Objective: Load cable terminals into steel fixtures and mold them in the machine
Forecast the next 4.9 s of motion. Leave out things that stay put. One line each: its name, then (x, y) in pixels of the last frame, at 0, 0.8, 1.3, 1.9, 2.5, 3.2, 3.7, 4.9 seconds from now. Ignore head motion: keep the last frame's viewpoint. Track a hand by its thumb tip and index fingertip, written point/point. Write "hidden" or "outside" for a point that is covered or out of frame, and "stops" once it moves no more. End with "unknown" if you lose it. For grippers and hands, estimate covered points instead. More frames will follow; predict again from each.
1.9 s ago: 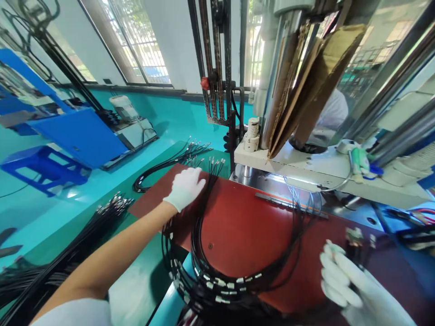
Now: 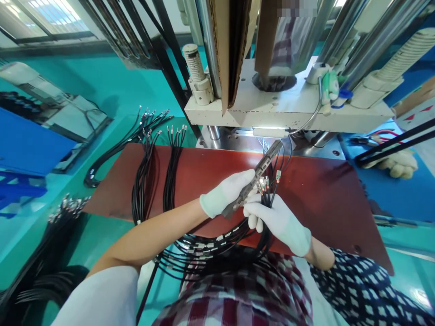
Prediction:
left hand: (256, 170)/(254, 191) (251, 170)/(248, 189) (249, 172)/(249, 193) (254, 176)/(244, 188) (247, 172)/(246, 192) (254, 180)/(243, 191) (250, 177)/(248, 194) (250, 179)/(246, 194)
right hand: (245, 205)/(247, 217) (269, 193)/(262, 196) (255, 198)/(247, 209) (244, 197)/(249, 206) (258, 196)/(256, 191) (248, 195)/(253, 206) (259, 201)/(262, 201) (258, 201)/(256, 196)

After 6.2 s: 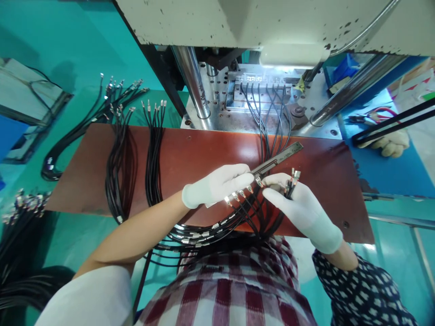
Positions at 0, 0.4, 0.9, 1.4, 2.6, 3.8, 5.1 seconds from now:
right hand: (264, 189)/(263, 184) (268, 189)/(272, 190) (265, 179)/(271, 201) (269, 180)/(267, 187) (272, 177)/(272, 187) (283, 171)/(287, 189) (278, 178)/(280, 185)

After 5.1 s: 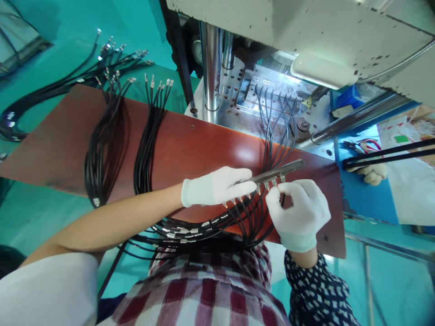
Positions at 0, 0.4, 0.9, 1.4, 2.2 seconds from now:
bundle of black cables with metal terminals: (198, 248) (198, 248) (196, 245) (197, 245) (189, 244)
right hand: (278, 186)/(278, 194) (272, 192)/(273, 190) (264, 193)/(269, 190) (262, 192)/(265, 194) (246, 199)/(248, 204)

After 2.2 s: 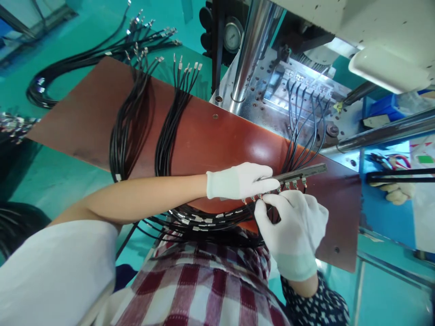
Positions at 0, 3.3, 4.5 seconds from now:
steel fixture bar: (279, 179) (390, 205) (390, 205)
steel fixture bar: (308, 84) (295, 114) (265, 136)
bundle of black cables with metal terminals: (207, 235) (245, 301) (245, 301)
bundle of black cables with metal terminals: (204, 216) (218, 226) (195, 227)
left hand: (280, 184)/(257, 187) (307, 158)/(314, 171) (231, 166)/(248, 180)
right hand: (264, 198)/(265, 204) (292, 106)/(290, 105) (273, 144)/(281, 144)

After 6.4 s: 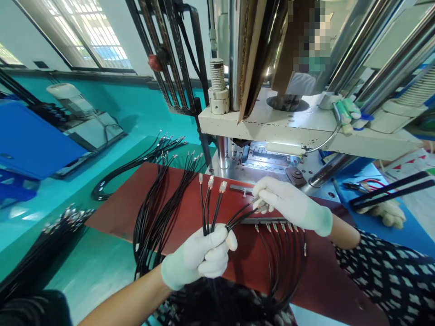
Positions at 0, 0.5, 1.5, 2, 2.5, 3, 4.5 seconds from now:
steel fixture bar: (251, 191) (251, 191) (251, 191) (251, 191) (251, 191) (258, 193) (266, 198)
bundle of black cables with metal terminals: (197, 299) (182, 295) outside hidden hidden hidden hidden
translucent plastic molding runner: (254, 197) (261, 196) hidden hidden (258, 193) (264, 180) hidden
left hand: (223, 230)/(232, 247) (179, 177)/(185, 180) unknown
right hand: (260, 192)/(256, 197) (266, 188)/(269, 193) unknown

